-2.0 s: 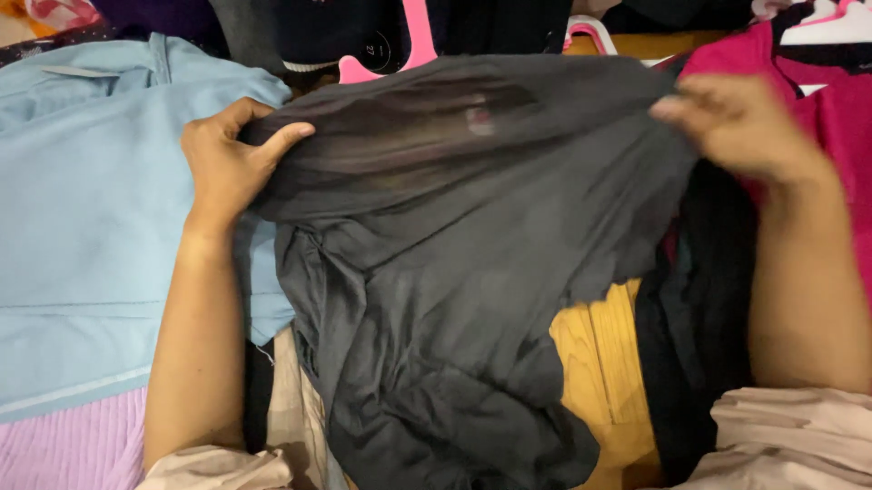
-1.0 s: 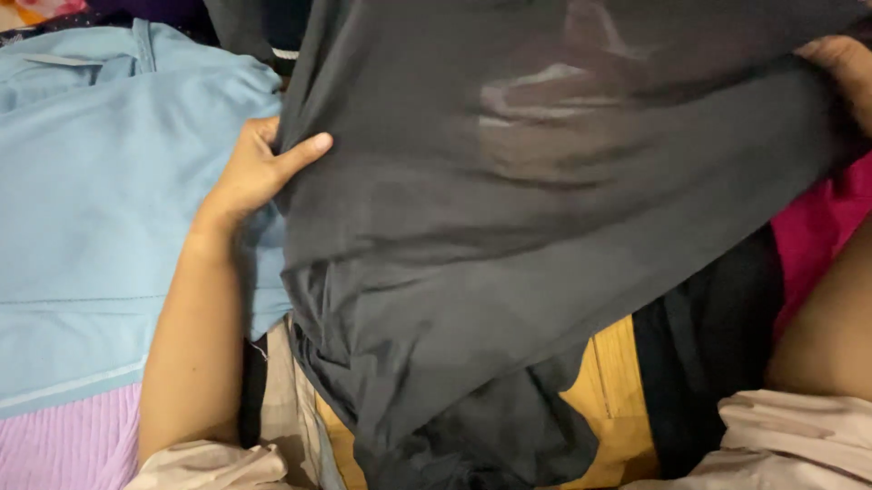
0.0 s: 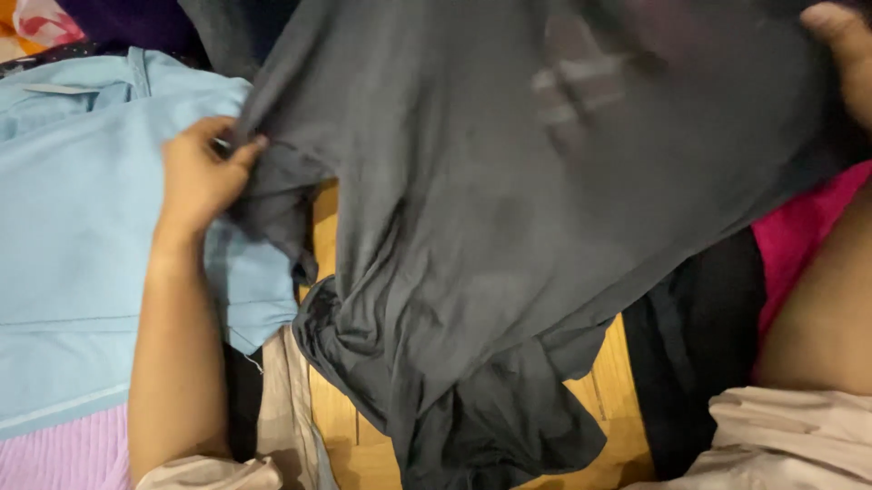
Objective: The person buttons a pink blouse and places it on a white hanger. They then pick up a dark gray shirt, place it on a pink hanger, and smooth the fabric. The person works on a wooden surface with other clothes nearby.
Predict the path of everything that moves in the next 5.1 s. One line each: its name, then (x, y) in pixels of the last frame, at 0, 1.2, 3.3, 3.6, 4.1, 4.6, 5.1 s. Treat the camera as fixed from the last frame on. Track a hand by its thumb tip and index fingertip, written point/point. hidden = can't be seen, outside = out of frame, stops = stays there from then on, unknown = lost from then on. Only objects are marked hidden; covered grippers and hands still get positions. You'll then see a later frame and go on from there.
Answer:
dark gray long-sleeved shirt: (518, 204) (545, 198) (477, 250) (451, 285) (484, 289) (499, 272) (493, 273)
left hand: (262, 143)/(251, 132) (280, 160)/(280, 143) outside (112, 213)/(126, 230) (244, 235)/(237, 223) (378, 186)/(348, 156) (374, 189)/(323, 170)
right hand: (814, 7)/outside (755, 35)/(801, 31) unknown

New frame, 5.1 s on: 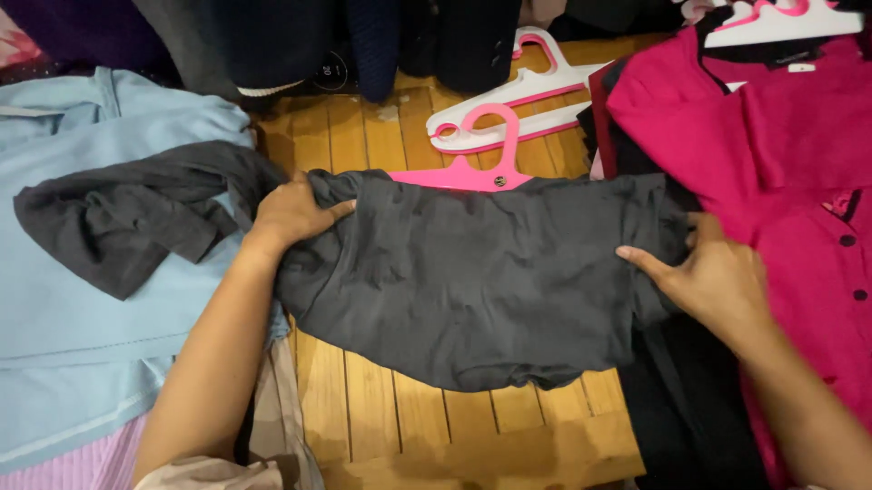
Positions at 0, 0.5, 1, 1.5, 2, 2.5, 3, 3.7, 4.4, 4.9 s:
dark gray long-sleeved shirt: (477, 279) (475, 268) (496, 248) (599, 187) outside (720, 179) (754, 182) (839, 191) (807, 288) (772, 269)
pink plastic hanger: (471, 177) (475, 162) (498, 139) (642, 14) outside hidden hidden hidden hidden hidden
left hand: (356, 202)/(303, 185) (351, 186)/(309, 164) (331, 150)/(328, 150) (351, 57)/(351, 56) (783, 136)/(752, 148) (634, 32)/(596, 36) (664, 49)/(657, 13) (689, 187)/(709, 174) outside (786, 208)/(790, 173)
right hand: (629, 251)/(692, 224) (658, 231)/(672, 216) (708, 209)/(697, 193) (753, 206)/(743, 189) outside outside outside outside outside outside

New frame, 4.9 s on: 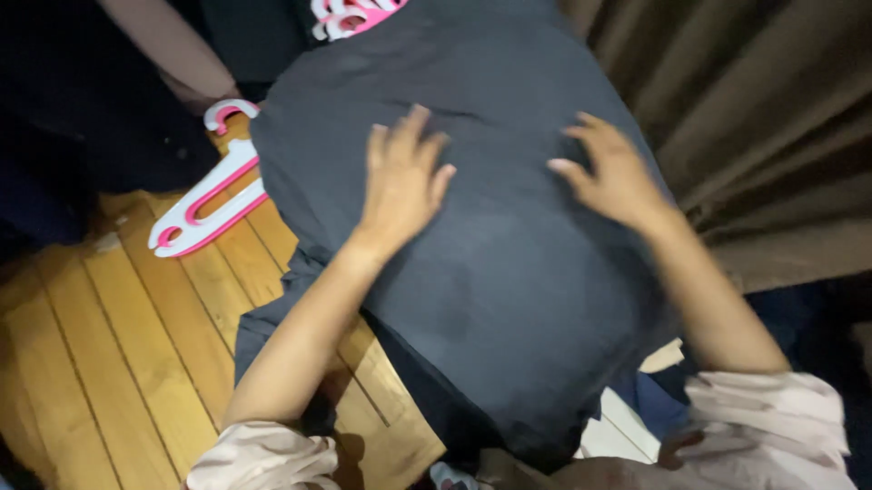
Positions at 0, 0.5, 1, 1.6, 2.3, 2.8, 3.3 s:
dark gray long-sleeved shirt: (484, 218) (488, 185) (499, 198) (432, 202) (422, 196) (448, 183) (435, 223)
left hand: (454, 171)/(443, 141) (308, 128)/(271, 100) (286, 320)/(276, 305) outside outside outside (164, 352)/(151, 389)
right hand: (559, 166)/(567, 134) (360, 81)/(378, 58) (376, 73)/(381, 66) (290, 291)/(235, 285) (284, 384)/(259, 363) (275, 400)/(255, 383) (193, 400)/(203, 372)

